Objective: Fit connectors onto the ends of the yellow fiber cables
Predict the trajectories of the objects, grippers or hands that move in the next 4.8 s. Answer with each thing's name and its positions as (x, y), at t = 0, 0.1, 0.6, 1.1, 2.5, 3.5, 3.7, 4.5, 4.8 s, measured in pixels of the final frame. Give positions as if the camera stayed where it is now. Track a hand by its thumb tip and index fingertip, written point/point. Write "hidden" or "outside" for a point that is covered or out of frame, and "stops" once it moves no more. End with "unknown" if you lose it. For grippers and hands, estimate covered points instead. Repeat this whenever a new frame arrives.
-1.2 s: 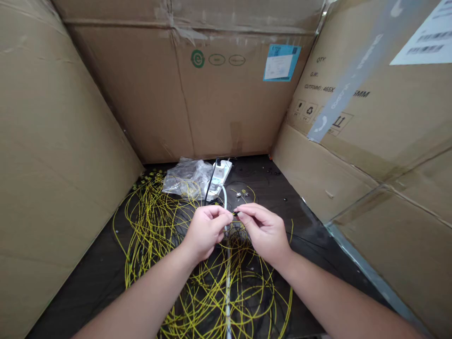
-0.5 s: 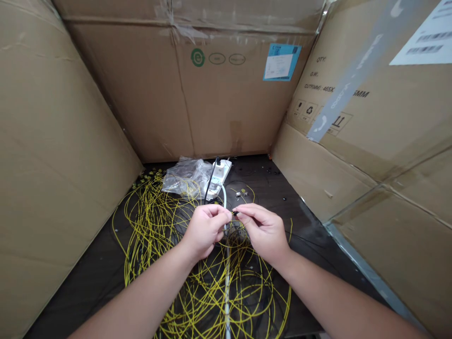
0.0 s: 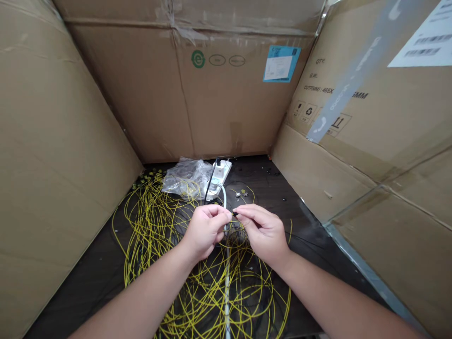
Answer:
yellow fiber cable: (230, 217) (230, 217) (231, 217) (231, 218) (232, 216) (232, 217) (232, 215) (232, 214) (245, 159)
small black connector: (235, 214) (235, 214) (235, 215) (235, 215) (236, 213) (234, 215) (235, 212) (233, 208) (236, 164)
left hand: (235, 214)/(230, 220) (235, 213)/(230, 220) (236, 213)/(230, 221) (236, 213)/(231, 222) (235, 215)/(233, 221) (235, 216)/(231, 226) (234, 216)/(234, 223) (241, 214)/(241, 209) (242, 168)/(239, 167)
right hand: (241, 217)/(234, 212) (241, 217)/(235, 213) (241, 217)/(234, 213) (241, 217)/(233, 212) (242, 214)/(236, 209) (236, 217)/(238, 203) (238, 214)/(240, 200) (239, 209)/(233, 205) (250, 152)/(256, 162)

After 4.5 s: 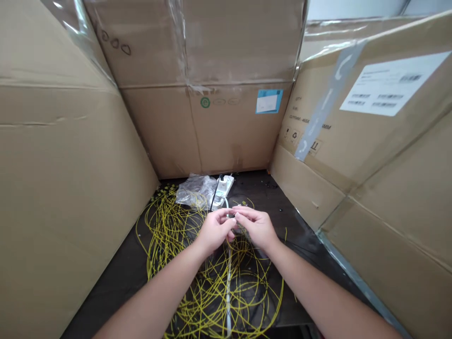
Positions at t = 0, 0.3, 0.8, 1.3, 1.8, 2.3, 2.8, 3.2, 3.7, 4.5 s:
yellow fiber cable: (232, 219) (240, 176) (233, 126) (221, 140) (216, 170) (237, 172) (248, 182) (185, 247) (195, 262) (225, 236)
small black connector: (233, 215) (233, 180) (200, 157) (157, 184) (122, 234) (112, 270) (137, 263) (184, 246) (202, 240) (224, 232)
left hand: (239, 219)/(240, 215) (237, 184)/(236, 183) (204, 158)/(202, 157) (160, 188)/(159, 184) (122, 240)/(124, 235) (107, 277)/(111, 273) (135, 267)/(138, 264) (186, 251)/(191, 247) (196, 260)/(199, 270) (222, 240)/(227, 231)
right hand: (237, 215)/(233, 212) (244, 172)/(248, 179) (299, 59)/(294, 57) (300, 66)/(293, 67) (283, 97)/(279, 108) (282, 109)/(290, 119) (240, 122)/(247, 136) (194, 245)/(188, 248) (201, 255)/(201, 262) (227, 230)/(228, 234)

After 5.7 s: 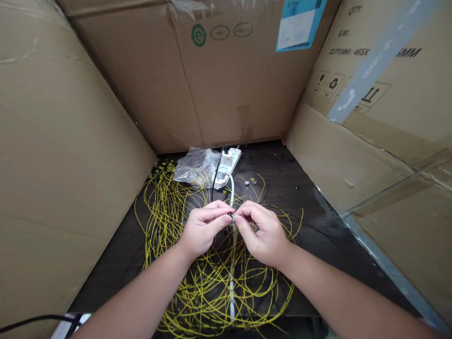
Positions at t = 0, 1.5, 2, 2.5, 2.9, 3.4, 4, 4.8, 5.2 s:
yellow fiber cable: (232, 218) (205, 199) (205, 200) (199, 199) (200, 198) (201, 199) (214, 211) (218, 214) (220, 217)
small black connector: (231, 216) (204, 194) (204, 195) (199, 193) (200, 194) (201, 195) (214, 205) (219, 206) (220, 209)
small yellow connector cap: (253, 181) (253, 181) (253, 181) (253, 181) (253, 181) (248, 181) (223, 203) (222, 205) (224, 208)
left hand: (231, 219)/(238, 214) (204, 195)/(207, 191) (205, 195)/(208, 191) (198, 194)/(203, 191) (199, 195)/(203, 190) (201, 196)/(205, 191) (213, 205)/(217, 201) (219, 209)/(227, 203) (220, 212)/(228, 209)
right hand: (238, 220)/(236, 222) (251, 198)/(262, 213) (241, 193)/(238, 195) (221, 187)/(224, 191) (253, 174)/(254, 179) (250, 180)/(251, 182) (219, 209)/(222, 204) (222, 210)/(218, 208) (224, 211)/(220, 214)

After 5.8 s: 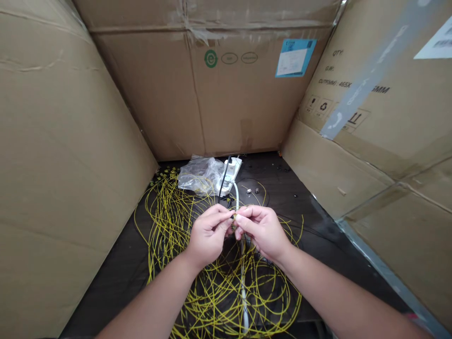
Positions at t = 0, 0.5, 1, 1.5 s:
yellow fiber cable: (233, 224) (216, 217) (209, 182) (161, 176)
small black connector: (233, 218) (213, 199) (76, 75) (149, 150)
small yellow connector cap: (234, 216) (214, 194) hidden (149, 144)
left hand: (232, 221)/(242, 215) (213, 200)/(214, 192) (92, 76)/(87, 59) (148, 141)/(147, 141)
right hand: (236, 220)/(237, 222) (222, 241)/(223, 207) (260, 202)/(253, 201) (296, 267)/(276, 266)

